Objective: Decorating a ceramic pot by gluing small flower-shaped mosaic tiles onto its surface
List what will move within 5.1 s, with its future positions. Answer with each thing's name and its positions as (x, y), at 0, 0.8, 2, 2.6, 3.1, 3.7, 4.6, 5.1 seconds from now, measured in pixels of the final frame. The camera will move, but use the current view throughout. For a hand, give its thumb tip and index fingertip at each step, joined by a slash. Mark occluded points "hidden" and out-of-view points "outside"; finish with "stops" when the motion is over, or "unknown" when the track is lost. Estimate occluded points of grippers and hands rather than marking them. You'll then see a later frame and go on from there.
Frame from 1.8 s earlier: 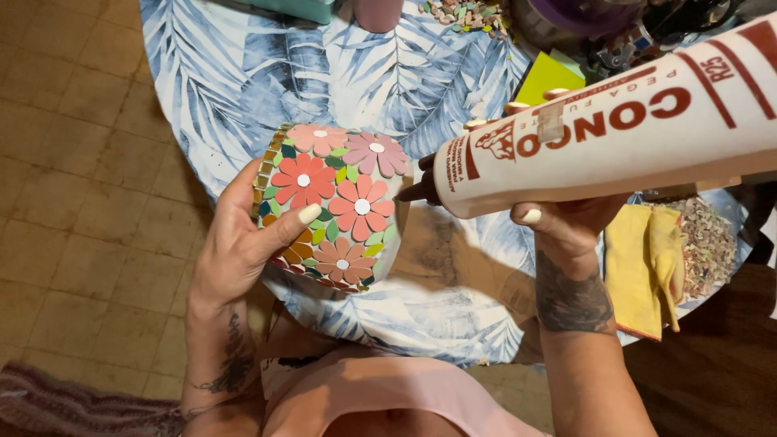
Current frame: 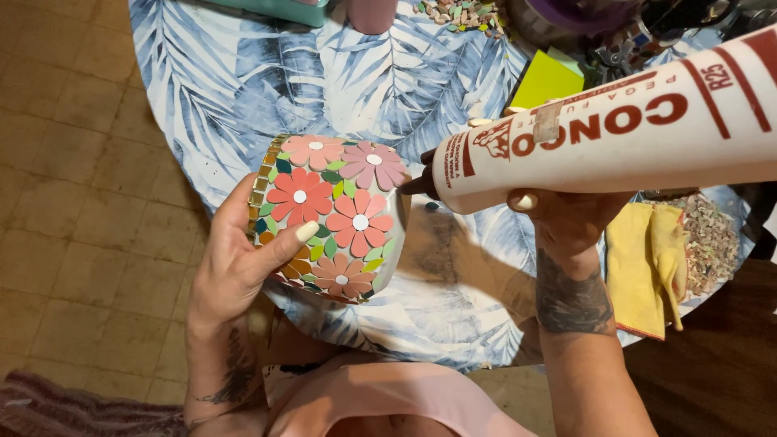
white Congo glue bottle: (601, 137) (601, 150) (520, 154) (511, 155) (557, 200) (538, 201) stops
small pale green leaf tile: hidden hidden hidden (472, 153) (472, 153) (467, 151) (409, 229) (402, 232)
right hand: (522, 189)/(611, 156) (523, 217)/(611, 120) (516, 193)/(535, 145) (507, 206)/(515, 146) (511, 194)/(522, 149) (477, 168)/(474, 145) (426, 230)/(425, 222) (412, 232)/(411, 221)

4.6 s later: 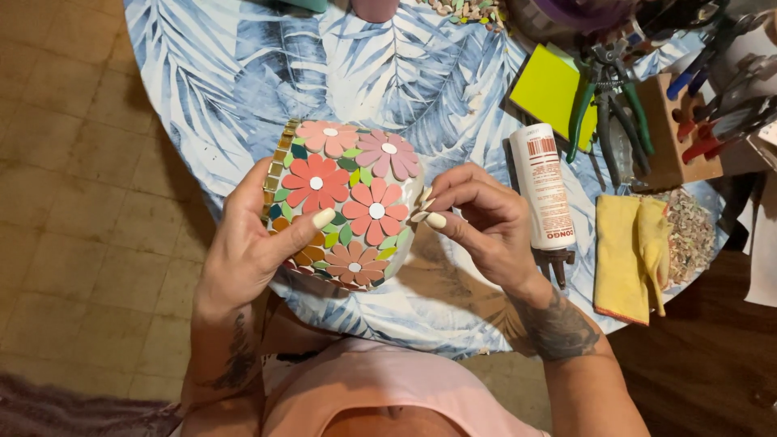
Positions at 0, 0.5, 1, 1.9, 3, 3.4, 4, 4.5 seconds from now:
small pale green leaf tile: (416, 216) (409, 218) (405, 223) (409, 224) (410, 222) (411, 221) (406, 226) (403, 235)
right hand: (433, 217)/(432, 210) (419, 219)/(418, 208) (417, 218)/(419, 206) (433, 216)/(429, 214) (448, 216)/(441, 200) (436, 284)/(418, 215) (409, 283)/(410, 222) (403, 280)/(411, 220)

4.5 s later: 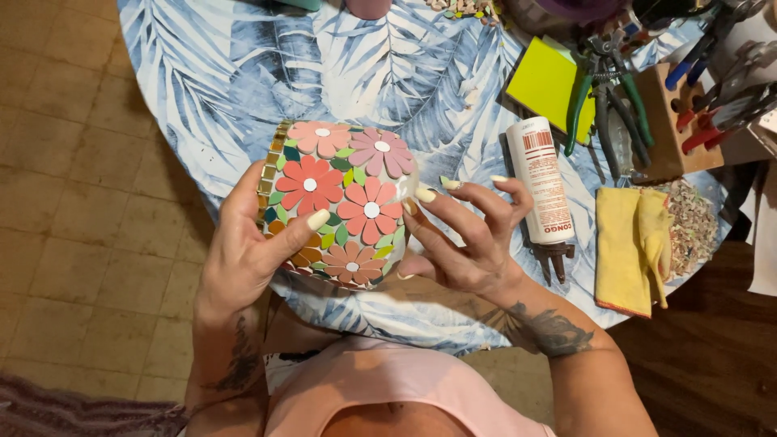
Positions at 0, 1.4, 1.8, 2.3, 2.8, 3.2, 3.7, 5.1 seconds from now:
dark green leaf tile: hidden (413, 188) (402, 192) (406, 198) stops
light green leaf tile: (444, 180) (444, 180) (444, 180) (444, 180) (444, 180) (444, 180) (444, 180) (403, 189)
right hand: (401, 277)/(408, 216) (426, 189)/(419, 187) (407, 192)/(410, 183) (454, 235)/(415, 193) (448, 243)/(406, 199) (454, 247)/(413, 196) (476, 164)/(468, 131) (419, 191)/(410, 178)

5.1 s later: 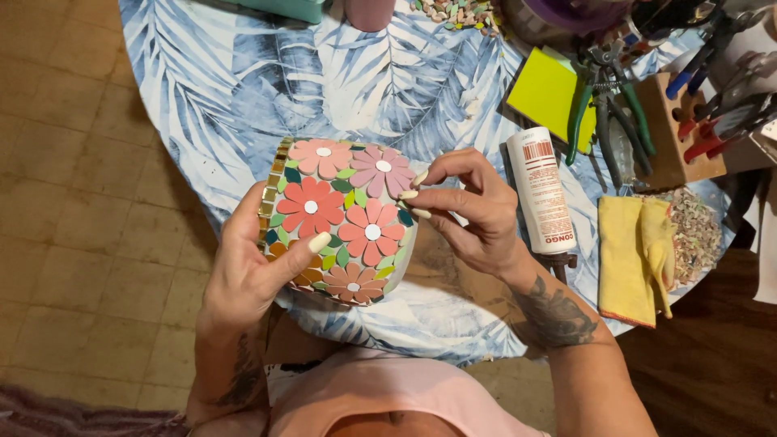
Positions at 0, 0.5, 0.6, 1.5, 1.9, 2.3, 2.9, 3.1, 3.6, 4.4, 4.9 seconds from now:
right hand: (421, 205)/(411, 193) (448, 241)/(406, 203) (452, 237)/(408, 205) (502, 212)/(455, 175) (460, 229)/(403, 204) (451, 234)/(404, 201) (451, 235)/(402, 204) (450, 229)/(401, 202) (449, 228)/(401, 202) (444, 234)/(399, 202) (444, 236)/(399, 201)

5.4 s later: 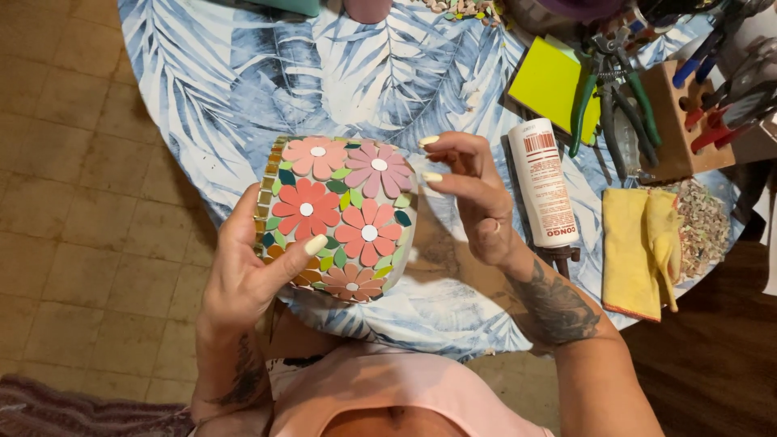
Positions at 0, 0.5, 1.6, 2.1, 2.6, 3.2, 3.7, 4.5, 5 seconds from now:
right hand: (486, 221)/(430, 189) (438, 211)/(413, 199) (435, 208)/(413, 197) (437, 208)/(417, 198) (437, 222)/(415, 219) (442, 220)/(423, 211) (438, 217)/(417, 209) (438, 218)/(416, 221) (441, 220)/(412, 219)

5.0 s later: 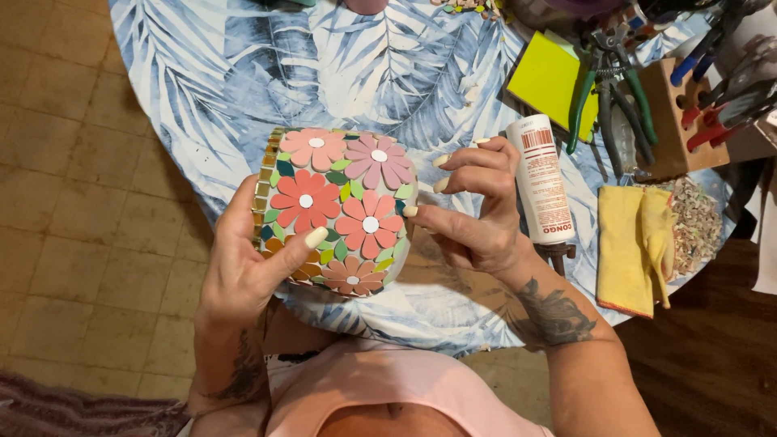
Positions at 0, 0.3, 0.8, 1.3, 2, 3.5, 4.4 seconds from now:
right hand: (440, 215)/(410, 213) (438, 214)/(410, 212) (441, 225)/(427, 222) (438, 231)/(413, 237) (446, 228)/(428, 228) (439, 238)/(424, 228) (424, 223)/(416, 240)

